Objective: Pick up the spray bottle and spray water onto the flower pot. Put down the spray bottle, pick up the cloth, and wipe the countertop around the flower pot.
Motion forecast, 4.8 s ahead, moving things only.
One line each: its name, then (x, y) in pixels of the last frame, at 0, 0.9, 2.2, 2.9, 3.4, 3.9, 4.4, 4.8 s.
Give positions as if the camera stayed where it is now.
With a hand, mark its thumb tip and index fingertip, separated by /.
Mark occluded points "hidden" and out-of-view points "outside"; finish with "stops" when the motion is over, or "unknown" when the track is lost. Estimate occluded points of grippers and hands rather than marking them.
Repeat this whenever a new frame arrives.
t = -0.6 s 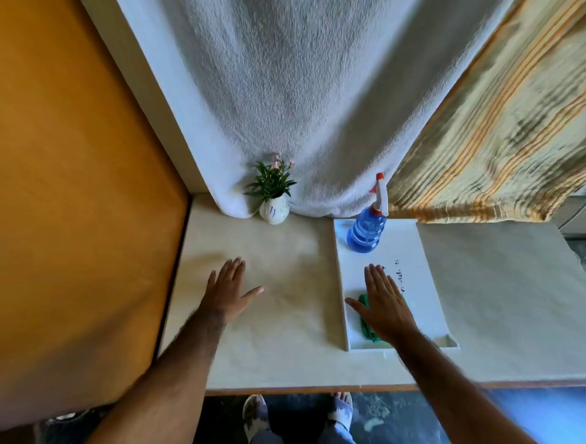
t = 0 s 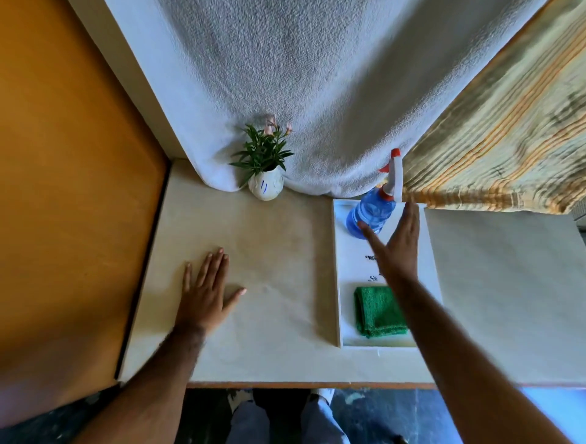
blue spray bottle: (375, 207) (293, 255) (286, 256) (359, 200) (370, 215) (374, 213) stops
folded green cloth: (382, 310) (382, 310) (382, 310) (382, 310) (382, 310) (382, 310) (379, 305) (299, 250)
right hand: (361, 224)/(404, 204) (277, 217)/(274, 201) (270, 221)/(269, 227) (361, 179)/(365, 163) (370, 194)/(375, 182) (359, 310)/(375, 278) (383, 332)/(369, 290) (309, 253)/(292, 240)

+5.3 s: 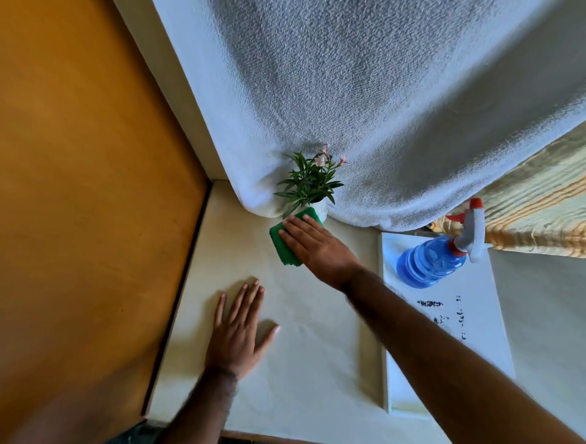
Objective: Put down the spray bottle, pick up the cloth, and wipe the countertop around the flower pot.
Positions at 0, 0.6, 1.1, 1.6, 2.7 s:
folded green cloth: (297, 236) (293, 240) (301, 246) (300, 232) (404, 326)
right hand: (302, 245)/(287, 229) (298, 248)/(282, 237) (318, 250)/(293, 243) (307, 239)/(289, 232) (420, 338)/(391, 304)

